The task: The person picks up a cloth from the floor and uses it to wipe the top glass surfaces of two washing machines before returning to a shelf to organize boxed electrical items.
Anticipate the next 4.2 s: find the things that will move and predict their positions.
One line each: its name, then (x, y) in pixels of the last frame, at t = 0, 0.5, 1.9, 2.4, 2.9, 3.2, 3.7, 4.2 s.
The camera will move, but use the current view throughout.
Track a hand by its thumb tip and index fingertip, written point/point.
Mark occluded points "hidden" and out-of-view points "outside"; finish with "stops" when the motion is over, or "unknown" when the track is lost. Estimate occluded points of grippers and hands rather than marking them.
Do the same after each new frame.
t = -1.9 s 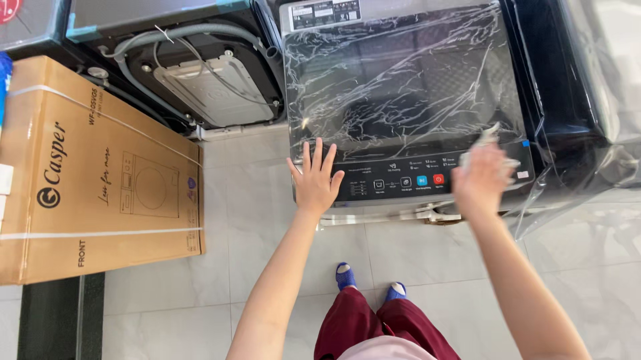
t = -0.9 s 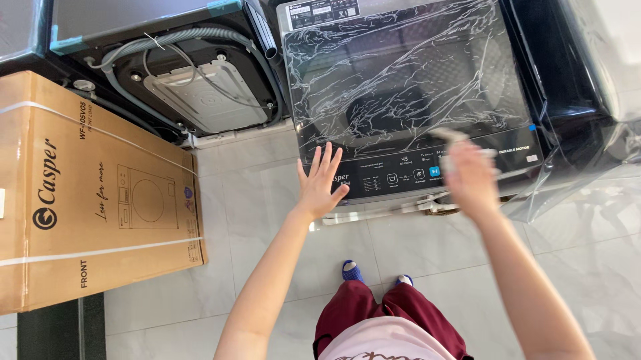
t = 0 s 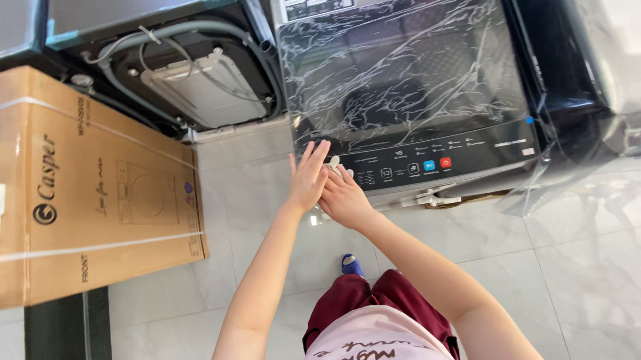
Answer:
white cloth work glove: (339, 168) (491, 121) (288, 14) outside outside (398, 25) (426, 31) (443, 15)
left hand: (328, 169)/(327, 146) (336, 114)/(332, 95) (326, 69)/(312, 46) stops
right hand: (319, 200)/(315, 181) (473, 141)/(485, 114) (269, 44)/(267, 22) outside outside (392, 32)/(387, 20) (422, 51)/(417, 33) (431, 35)/(432, 18)

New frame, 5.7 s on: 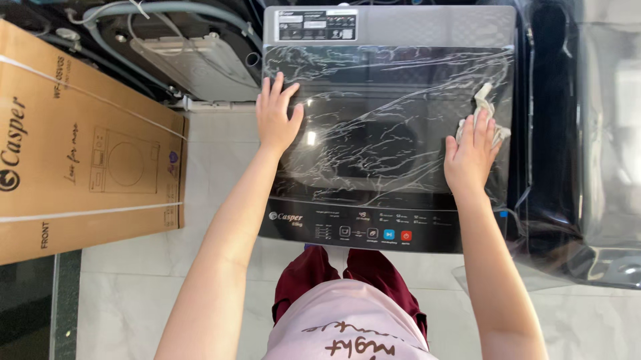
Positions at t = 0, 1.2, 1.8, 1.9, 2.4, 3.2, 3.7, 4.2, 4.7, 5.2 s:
white cloth work glove: (483, 118) (333, 136) (369, 117) (369, 119) (371, 119) (371, 121) (343, 116) (273, 96) (277, 36) (303, 66)
left hand: (299, 108)/(296, 87) (286, 154)/(256, 127) (309, 133)/(258, 120) (306, 132)/(260, 123) (298, 133)/(265, 124) (297, 138)/(262, 119) (270, 136)/(255, 119) (272, 138)/(254, 116) (266, 137)/(251, 116) (277, 140)/(272, 123)
right hand: (448, 140)/(468, 118) (324, 161)/(321, 137) (357, 141)/(360, 119) (358, 141)/(361, 119) (359, 141)/(361, 121) (359, 141)/(361, 121) (332, 137)/(332, 117) (270, 126)/(262, 105) (269, 58)/(264, 31) (298, 92)/(296, 68)

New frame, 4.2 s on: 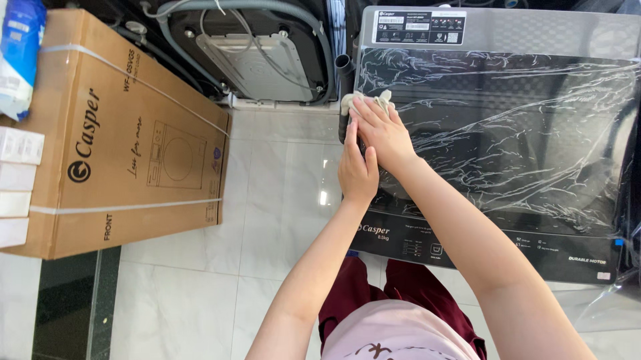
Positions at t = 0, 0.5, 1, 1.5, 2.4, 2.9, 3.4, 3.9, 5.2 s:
white cloth work glove: (367, 102) (371, 39) (403, 72) (552, 218) outside outside outside outside outside
left hand: (371, 146)/(352, 122) (370, 146)/(353, 123) (372, 149)/(369, 131) (431, 192)/(423, 156) outside outside outside outside outside
right hand: (359, 133)/(353, 110) (359, 61)/(359, 33) (391, 99)/(396, 73) (528, 233)/(537, 217) outside outside outside outside outside

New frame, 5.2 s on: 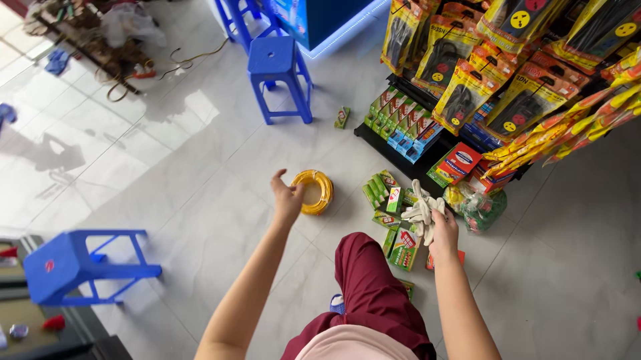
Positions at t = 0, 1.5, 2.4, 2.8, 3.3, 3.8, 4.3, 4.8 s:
white cloth work glove: (423, 211) (427, 190) (420, 183) (411, 181) (405, 186) (405, 190) (410, 215) (410, 194)
left hand: (300, 183)/(284, 170) (410, 177)/(419, 180) (381, 141)/(388, 141) (365, 133)/(368, 131) (344, 130)/(343, 125) (350, 151)/(354, 151) (341, 197)/(346, 200) (326, 199)/(329, 199)
right hand: (435, 209)/(436, 201) (434, 188)/(436, 188) (423, 182)/(431, 184) (413, 181)/(421, 181) (407, 186)/(415, 186) (407, 191)/(413, 191) (412, 214)/(418, 219) (413, 194)/(420, 197)

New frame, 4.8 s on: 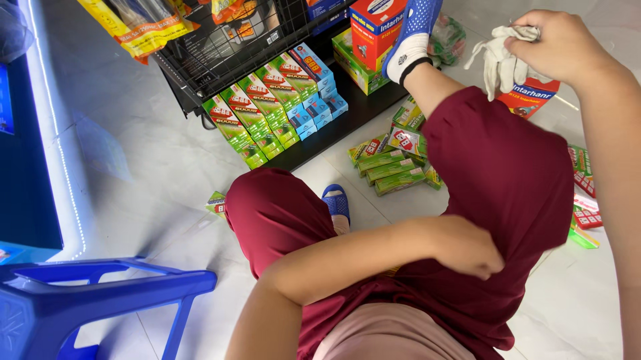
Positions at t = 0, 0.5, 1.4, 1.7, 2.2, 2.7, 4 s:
white cloth work glove: (503, 58) (455, 80) (408, 102) (392, 113) (407, 102) (321, 134) (335, 158)
left hand: (489, 270)/(482, 261) (380, 126)/(378, 123) (353, 66)/(348, 62) (367, 83)/(363, 79) (356, 82)/(351, 74) (280, 110)/(277, 105) (288, 131)/(286, 130)

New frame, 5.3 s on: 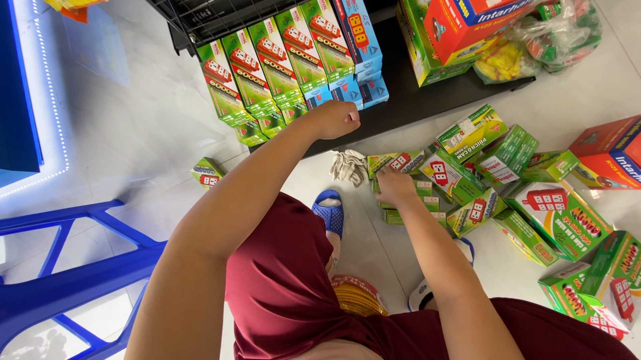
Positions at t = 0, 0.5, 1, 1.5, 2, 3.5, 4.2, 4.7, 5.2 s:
green power socket box: (405, 188) (427, 119) (472, 96) (347, 89) (223, 77) (223, 77) (212, 70) stops
green power socket box: (397, 162) (397, 162) (397, 162) (397, 162) (397, 162) (397, 162) (393, 165) (389, 162) (305, 79)
left hand: (356, 125)/(353, 123) (394, 99)/(390, 109) (456, 104)/(447, 84) (342, 111)/(343, 75) (232, 90)/(213, 70) (251, 106)/(212, 75) (284, 73)/(267, 48) (322, 116)/(321, 100) (309, 112)/(286, 82)
right hand: (378, 197)/(382, 178) (462, 100)/(468, 84) (506, 73)/(526, 50) (361, 77)/(357, 73) (333, 101)/(334, 103) (351, 107)/(351, 109) (401, 175)/(399, 147) (399, 180)/(401, 149) (308, 85)/(327, 73)

